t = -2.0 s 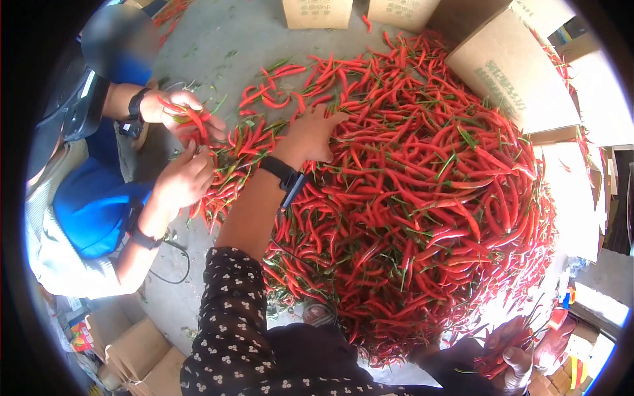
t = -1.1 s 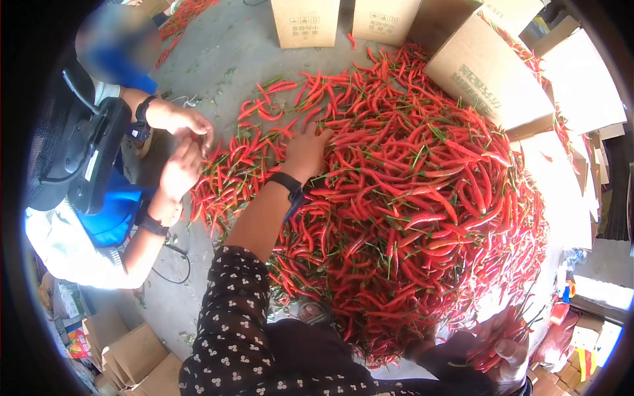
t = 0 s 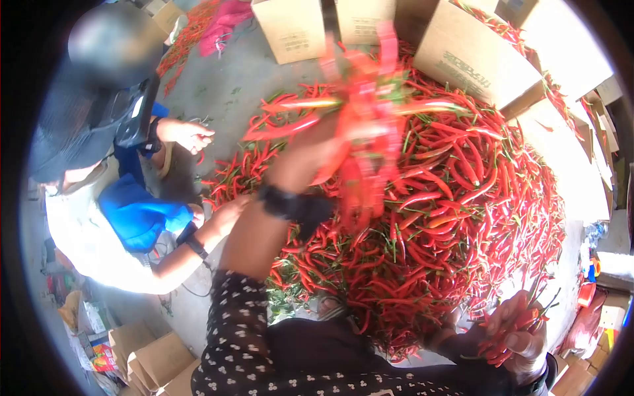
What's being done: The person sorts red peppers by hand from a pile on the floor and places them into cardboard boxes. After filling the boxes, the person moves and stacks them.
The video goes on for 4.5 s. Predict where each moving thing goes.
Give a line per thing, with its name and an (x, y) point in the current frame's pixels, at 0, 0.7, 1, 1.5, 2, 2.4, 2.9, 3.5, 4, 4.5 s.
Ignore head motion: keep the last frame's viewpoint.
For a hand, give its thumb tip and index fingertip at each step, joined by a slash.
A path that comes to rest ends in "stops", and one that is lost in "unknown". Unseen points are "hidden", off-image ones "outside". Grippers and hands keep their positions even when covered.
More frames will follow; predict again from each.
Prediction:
small bunch of red and orange peppers: (513, 329) (500, 313) (486, 305) (486, 303) (478, 308) (471, 310) (445, 302) (448, 285) (459, 277) (451, 288)
left hand: (389, 131)/(391, 114) (280, 171)/(274, 171) (302, 178)/(285, 171) (258, 180)/(256, 187) (314, 246)/(316, 234) (277, 215)/(262, 216) (288, 210)/(277, 199) (321, 233)/(325, 220) (293, 196)/(287, 191) (340, 128)/(324, 107)
right hand: (510, 338)/(509, 310) (504, 317)/(502, 291) (486, 309)/(485, 282) (486, 313)/(487, 284) (472, 322)/(476, 286) (467, 326)/(471, 286) (433, 318)/(435, 279) (440, 302)/(433, 266) (455, 296)/(447, 260) (438, 321)/(433, 287)

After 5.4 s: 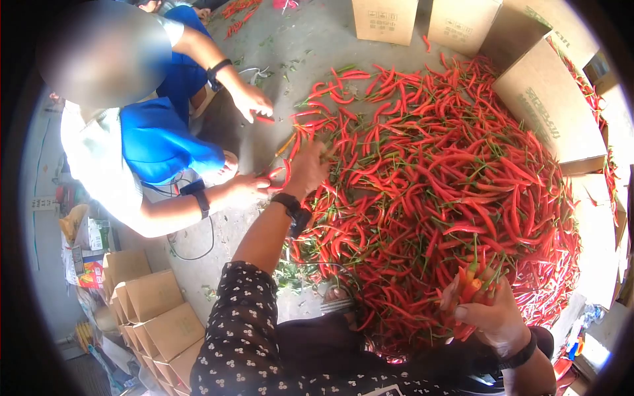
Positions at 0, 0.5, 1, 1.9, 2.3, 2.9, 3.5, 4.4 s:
small bunch of red and orange peppers: (470, 295) (463, 286) (461, 288) (478, 333) (479, 350) (503, 330) (474, 298) (473, 316)
handful of red peppers: hidden hidden (349, 131) (348, 112) (497, 150) hidden hidden hidden
left hand: (326, 167)/(326, 153) (349, 136)/(333, 106) (360, 150)/(349, 119) (353, 104)/(357, 95) (510, 150)/(510, 131) (335, 157)/(327, 138) (336, 196)/(335, 180) (355, 246)/(363, 229)
right hand: (453, 314)/(458, 282) (448, 308)/(451, 276) (436, 314)/(442, 281) (454, 357)/(461, 335) (455, 375)/(460, 354) (479, 354)/(491, 312) (455, 323)/(456, 285) (457, 341)/(460, 298)

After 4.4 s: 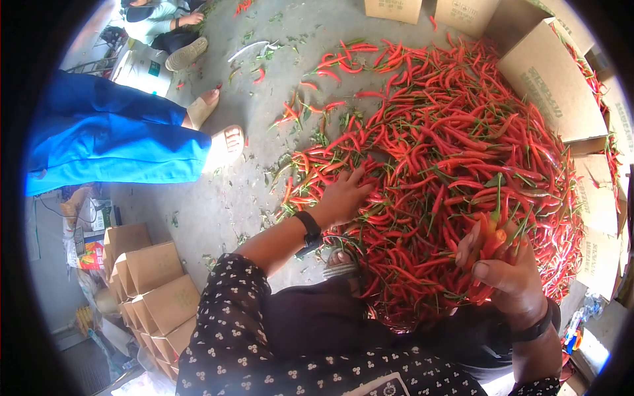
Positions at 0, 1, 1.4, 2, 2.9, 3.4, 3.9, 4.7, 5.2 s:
small bunch of red and orange peppers: (489, 249) (492, 251) (480, 243) (469, 236) (454, 222) (431, 168) (434, 159) (452, 188) (523, 189)
a few red peppers: hidden hidden hidden hidden hidden (305, 151) (302, 156) (196, 163) (215, 173)
open cardboard box: hidden hidden hidden hidden (180, 178) (180, 178) (180, 178) (185, 180) (239, 176)
left hand: (361, 207)/(369, 190) (317, 202)/(323, 193) (313, 193)/(314, 187) (303, 179)/(297, 180) (330, 141)/(326, 137) (299, 154)/(300, 145) (318, 165)/(314, 161) (186, 176)/(181, 164) (227, 189)/(220, 175)
right hand: (476, 274)/(474, 234) (482, 272)/(476, 239) (467, 265)/(463, 223) (460, 256)/(453, 225) (442, 238)/(439, 211) (423, 175)/(417, 161) (432, 140)/(414, 133) (442, 169)/(424, 161) (521, 172)/(505, 159)

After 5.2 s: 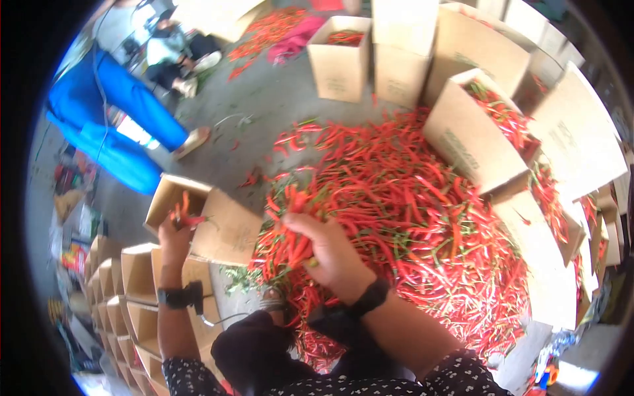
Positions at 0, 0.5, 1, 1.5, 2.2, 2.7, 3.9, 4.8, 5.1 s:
small bunch of red and orange peppers: (302, 226) (608, 249) hidden hidden hidden hidden hidden hidden hidden
a few red peppers: (186, 213) (277, 192) (249, 210) (216, 232) hidden hidden hidden hidden hidden
open cardboard box: (205, 220) (187, 226) stops
open cardboard box: (156, 347) (156, 347) (156, 347) (156, 347) (156, 347) (156, 347) (210, 369) (224, 332) (217, 334)
left hand: (191, 223)/(189, 215) (275, 209)/(277, 201) (271, 237)/(269, 209) (224, 254)/(209, 232) (177, 340)/(159, 326) (154, 314)/(149, 308) (215, 331)/(214, 326) (250, 333)/(236, 321) (254, 360)/(252, 354)
right hand: (290, 216)/(289, 211) (569, 231)/(605, 219) (530, 132)/(544, 98) (218, 258)/(222, 232) (177, 261)/(200, 247) (193, 243)/(205, 233) (419, 219)/(419, 182) (418, 215)/(422, 184) (419, 218)/(425, 187)

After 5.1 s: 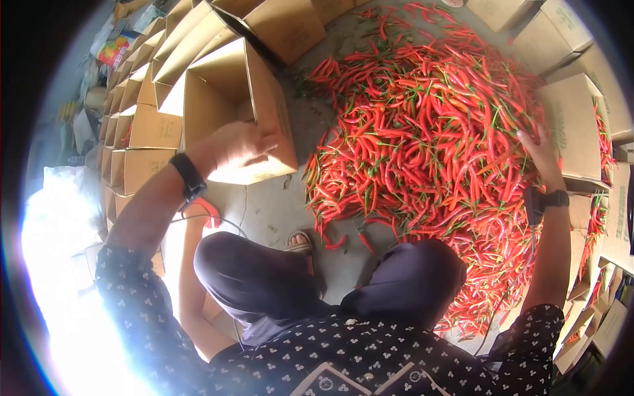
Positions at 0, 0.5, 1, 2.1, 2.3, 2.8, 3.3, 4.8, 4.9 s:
large bunch of red peppers: hidden hidden (471, 131) (411, 35) (181, 59) (237, 137) (252, 119) stops
left hand: (263, 153)/(267, 143) (371, 173)/(374, 131) (465, 169)/(445, 104) (396, 143)/(382, 36) (171, 127)/(157, 54) (219, 117)/(223, 105) (335, 181)/(337, 161) (333, 173)/(335, 160) (334, 174)/(335, 163)
right hand: (518, 132)/(530, 121) (507, 132)/(524, 118) (483, 134)/(508, 120) (436, 36)/(454, 5) (138, 50)/(171, 2) (202, 117)/(217, 95) (391, 222)/(395, 235) (397, 231)/(398, 232) (388, 238)/(388, 237)

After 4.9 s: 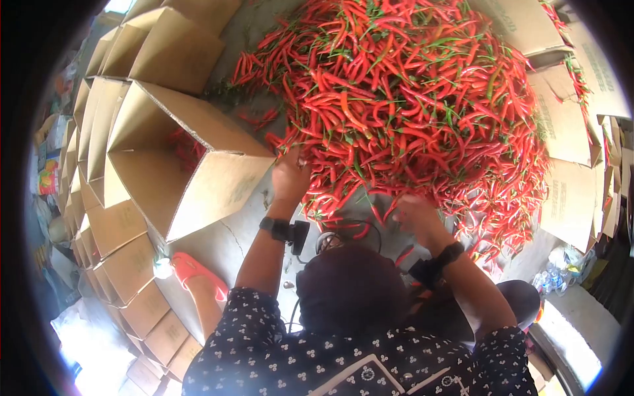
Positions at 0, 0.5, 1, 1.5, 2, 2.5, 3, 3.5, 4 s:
large bunch of red peppers: hidden hidden hidden hidden (371, 171) (372, 164) (385, 104) (151, 79) (180, 128)
left hand: (308, 164)/(302, 153) (371, 226)/(372, 220) (364, 160)/(367, 157) (299, 133)/(288, 122) (354, 161)/(325, 125) (372, 196)/(346, 146) (378, 191)/(344, 113) (95, 205)/(56, 165) (153, 169)/(154, 163)
right hand: (400, 198)/(398, 198) (391, 201)/(377, 207) (518, 199)/(511, 200) (530, 256)/(518, 249) (411, 166)/(407, 166) (398, 170)/(397, 166) (421, 153)/(436, 117) (56, 144)/(68, 87) (140, 172)/(133, 135)

